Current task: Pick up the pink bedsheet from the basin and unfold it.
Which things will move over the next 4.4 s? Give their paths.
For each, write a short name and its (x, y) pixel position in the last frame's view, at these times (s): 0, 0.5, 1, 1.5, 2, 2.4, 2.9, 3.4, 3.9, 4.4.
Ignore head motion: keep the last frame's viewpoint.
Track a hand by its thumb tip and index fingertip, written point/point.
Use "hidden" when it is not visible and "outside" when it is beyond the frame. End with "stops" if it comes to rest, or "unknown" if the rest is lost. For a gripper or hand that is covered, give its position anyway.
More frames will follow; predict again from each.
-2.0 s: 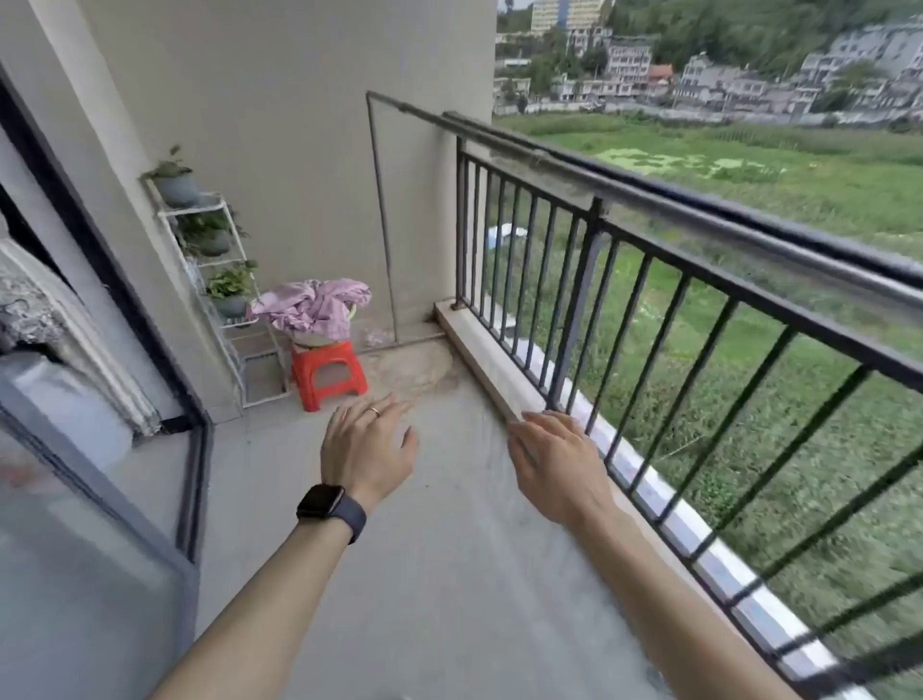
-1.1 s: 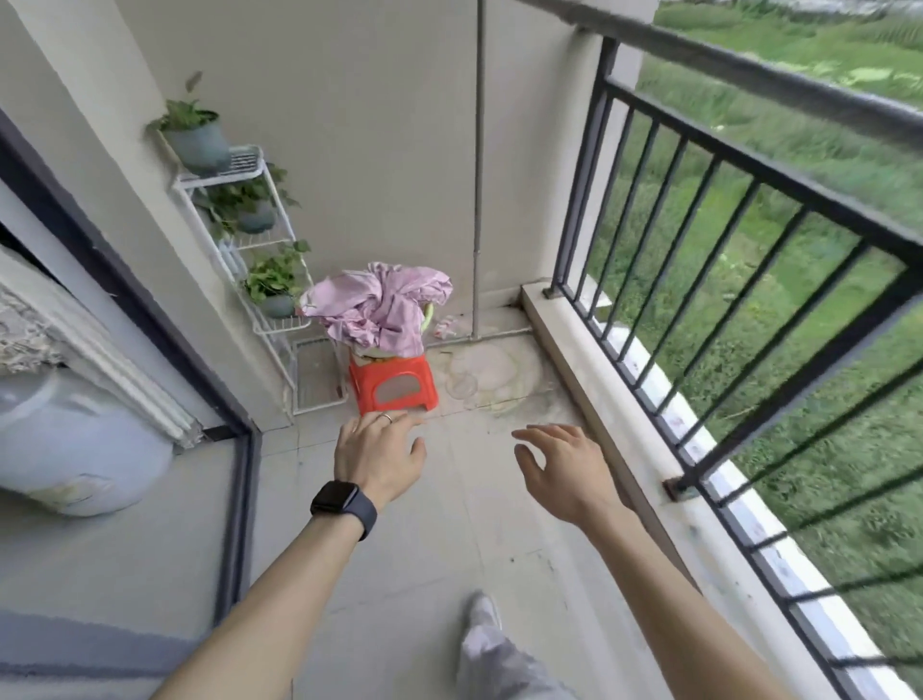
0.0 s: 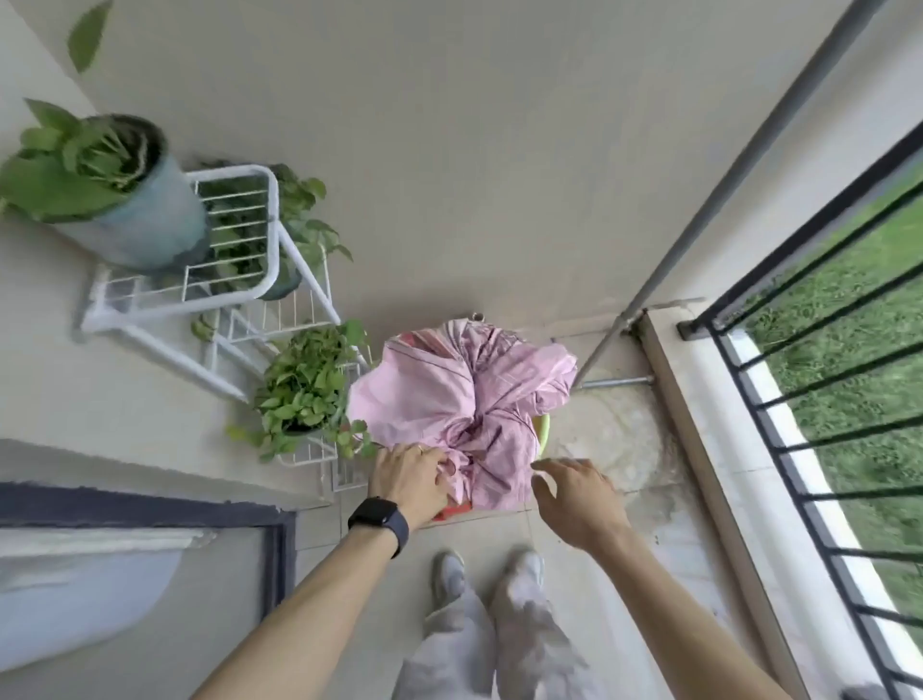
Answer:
pink floral bedsheet: (464, 407) (464, 407) (465, 401) (468, 388) (490, 342) (516, 235) (498, 177) (602, 106) (563, 55) (637, 163)
left hand: (440, 474)/(444, 462) (460, 423)/(456, 367) (403, 405)/(415, 393) (516, 408)/(477, 414) (444, 277)/(476, 251) outside outside outside unknown
right hand: (537, 475)/(530, 463) (504, 407)/(525, 373) (522, 377)/(517, 364) (532, 371)/(530, 362) (620, 255)/(616, 250) (721, 64)/(715, 76) outside unknown

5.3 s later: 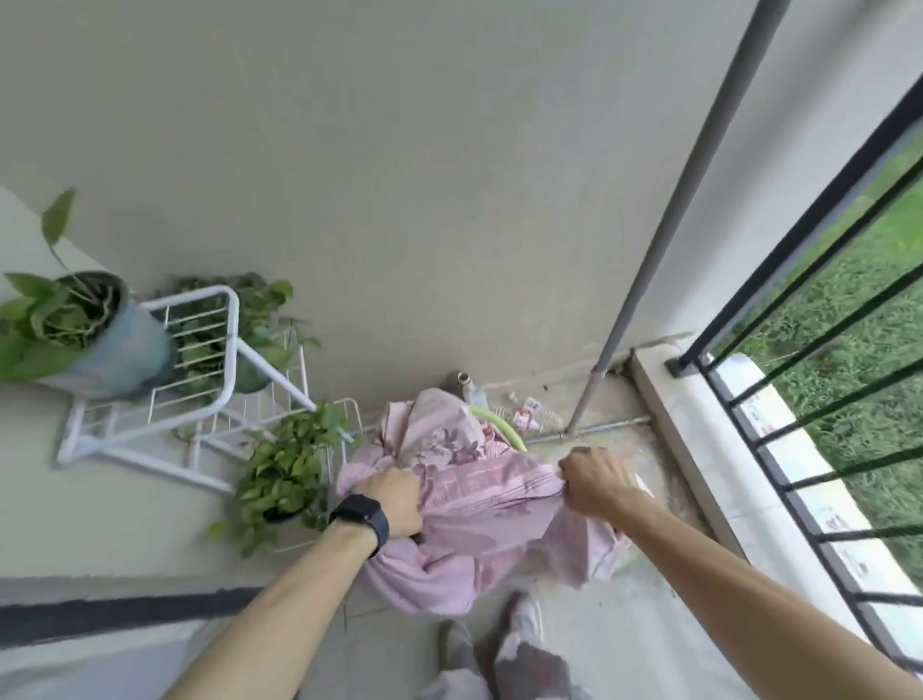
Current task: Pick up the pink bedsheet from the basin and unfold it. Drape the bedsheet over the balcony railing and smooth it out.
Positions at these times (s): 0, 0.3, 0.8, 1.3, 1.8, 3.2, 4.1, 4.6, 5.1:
pink floral bedsheet: (469, 512) (458, 480) (452, 486) (437, 438) (344, 144) (551, 246) (460, 184) (421, 76) outside
left hand: (416, 515)/(411, 507) (409, 459)/(422, 438) (445, 452)/(482, 419) (410, 411)/(407, 396) outside (466, 121)/(442, 106) (418, 65)/(417, 47) outside outside
right hand: (569, 488)/(569, 481) (540, 459)/(529, 446) (506, 472)/(499, 457) (529, 385)/(529, 369) outside outside outside outside outside

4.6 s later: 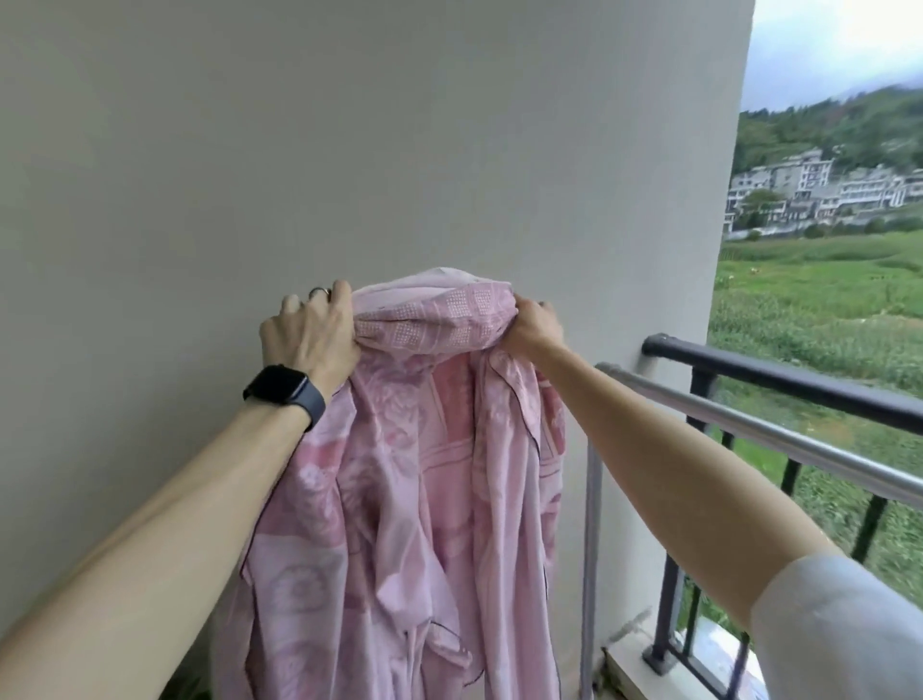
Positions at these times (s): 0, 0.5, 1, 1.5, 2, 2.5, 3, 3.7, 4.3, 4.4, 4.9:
pink floral bedsheet: (404, 491) (495, 384) (597, 423) (849, 698) outside outside outside outside outside outside outside
left hand: (327, 325)/(331, 305) (447, 244)/(454, 225) (597, 233)/(614, 212) outside outside outside/(828, 541) outside/(879, 610) outside outside outside (740, 681)/(733, 697)
right hand: (505, 329)/(497, 309) (565, 241)/(568, 234) (740, 257)/(747, 243) outside outside outside outside outside outside outside outside

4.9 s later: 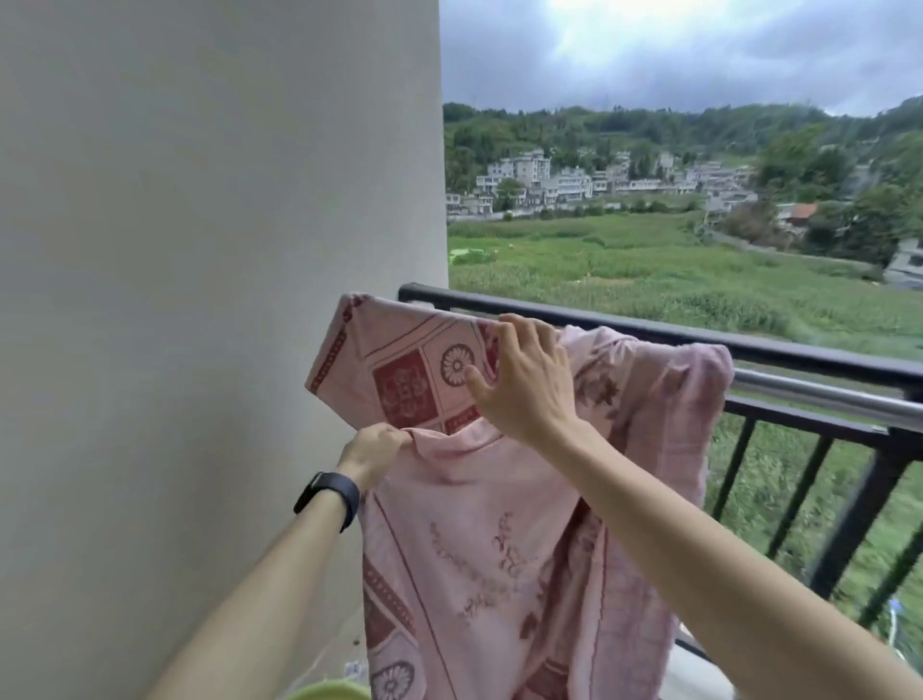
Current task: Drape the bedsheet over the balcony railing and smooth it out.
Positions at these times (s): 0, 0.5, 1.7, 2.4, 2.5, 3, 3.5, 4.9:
pink floral bedsheet: (512, 505) (461, 439) (505, 417) (516, 467) (515, 465) (517, 480) (521, 395) (508, 431)
left hand: (411, 434)/(413, 449) (366, 441)/(370, 451) (397, 313)/(365, 307) (410, 404)/(409, 404) (408, 392)/(408, 391) (441, 373)/(445, 387) (454, 233)/(449, 234) (392, 320)/(393, 315)
right hand: (465, 367)/(491, 327) (386, 303)/(391, 299) (571, 280)/(581, 294) (595, 434)/(611, 450) (612, 441)/(625, 458) (579, 441)/(576, 434) (598, 301)/(606, 303) (569, 267)/(580, 282)

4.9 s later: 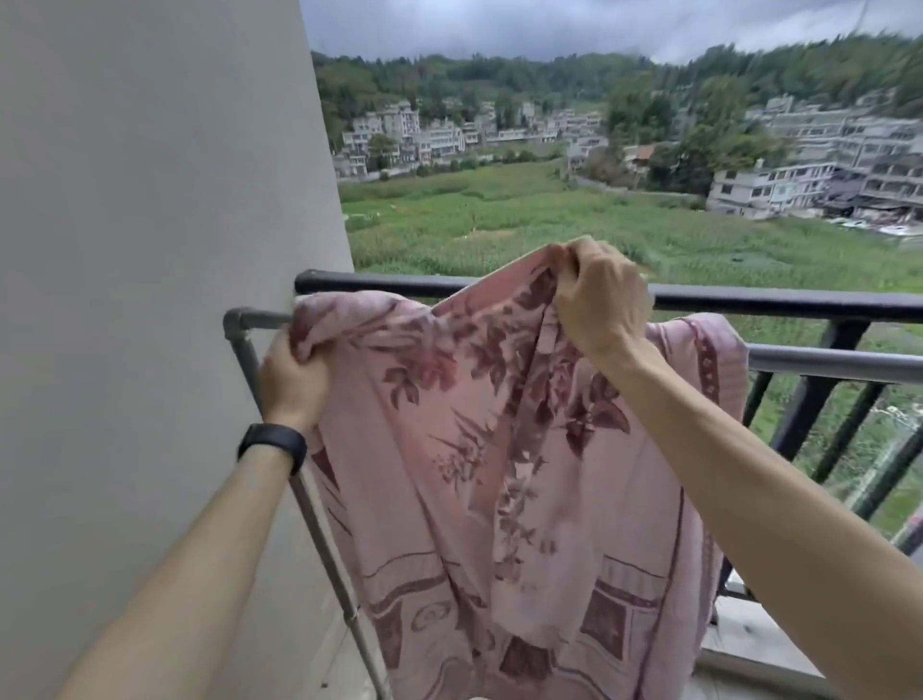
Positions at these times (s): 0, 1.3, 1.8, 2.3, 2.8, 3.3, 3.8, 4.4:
pink floral bedsheet: (512, 469) (533, 522) (549, 521) (513, 471) (414, 423) (488, 474) (508, 471) (526, 481)
left hand: (313, 342)/(310, 333) (266, 323)/(248, 331) (307, 394)/(272, 378) (265, 373)/(228, 370) (228, 307)/(249, 313) (264, 340)/(258, 363) (251, 332)/(254, 331) (265, 318)/(274, 331)
right hand: (563, 241)/(572, 258) (850, 406)/(879, 413) (723, 513)/(843, 468) (400, 395)/(404, 351) (314, 306)/(348, 319) (440, 317)/(446, 312) (479, 353)/(490, 331) (404, 323)/(423, 322)

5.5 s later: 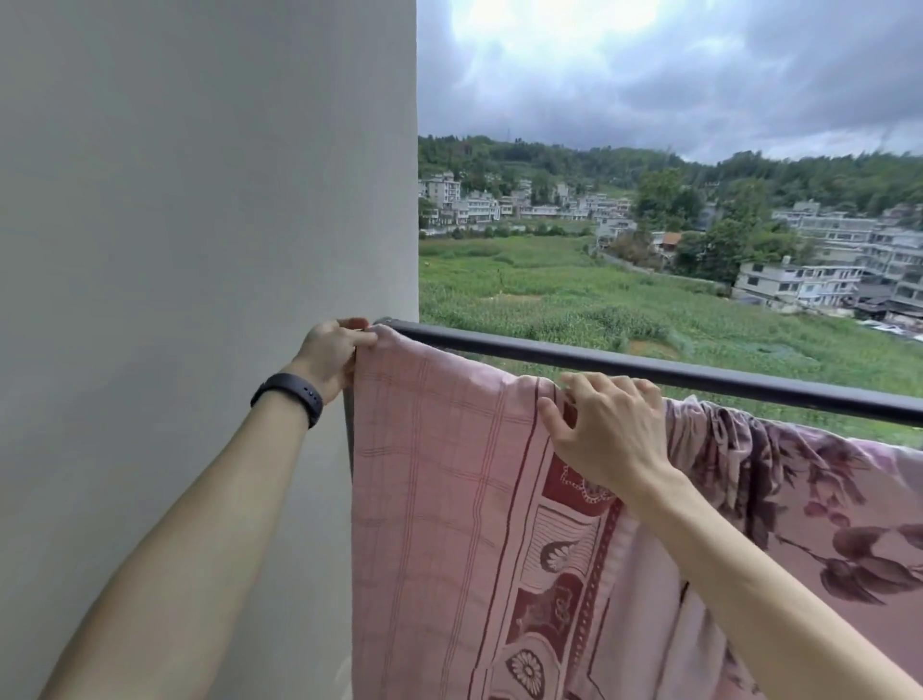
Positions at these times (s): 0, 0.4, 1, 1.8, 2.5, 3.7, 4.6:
pink floral bedsheet: (627, 541) (588, 526) (610, 568) (679, 564) (745, 608) (787, 649) outside
left hand: (376, 344)/(374, 329) (337, 331)/(336, 305) (336, 354)/(329, 349) (584, 390)/(575, 378) (596, 391)/(577, 404) (565, 396)/(546, 398) (841, 442)/(783, 442)
right hand: (546, 395)/(564, 377) (484, 383)/(487, 377) (508, 394)/(510, 378) (701, 403)/(705, 414) (804, 436)/(798, 433) outside outside

